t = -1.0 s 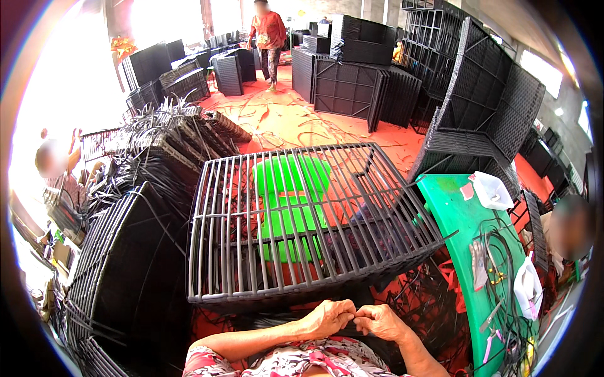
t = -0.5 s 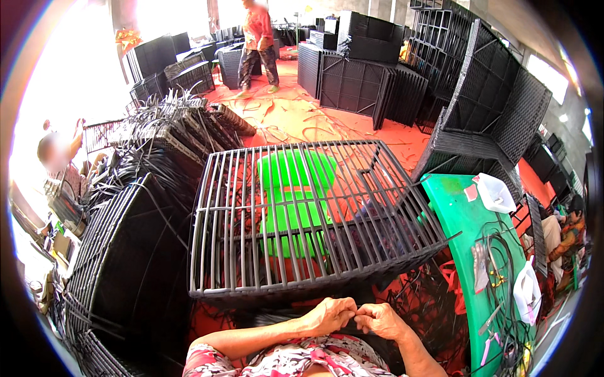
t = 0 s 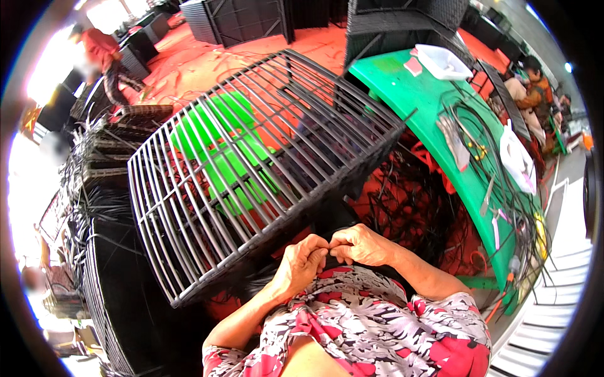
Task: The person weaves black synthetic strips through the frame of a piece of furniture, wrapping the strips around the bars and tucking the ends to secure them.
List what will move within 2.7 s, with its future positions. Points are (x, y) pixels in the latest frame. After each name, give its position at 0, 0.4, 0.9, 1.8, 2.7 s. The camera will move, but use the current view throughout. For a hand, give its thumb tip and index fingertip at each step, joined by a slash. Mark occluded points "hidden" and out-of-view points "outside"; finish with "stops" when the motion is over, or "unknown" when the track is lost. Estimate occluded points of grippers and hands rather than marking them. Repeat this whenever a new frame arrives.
small black snips: hidden (406, 149) (404, 93) (383, 98) (384, 105)
black synthetic weaving strip: (407, 118) (407, 118) (410, 119) (400, 128) (402, 126)
left hand: (324, 251)/(327, 248) (316, 187)/(322, 176) (374, 109)/(374, 111) (375, 102)/(370, 106) (373, 99)/(364, 100)
right hand: (333, 252)/(335, 253) (415, 154)/(415, 162) (410, 95)/(413, 102) (389, 100)/(395, 106) (390, 103)/(391, 108)

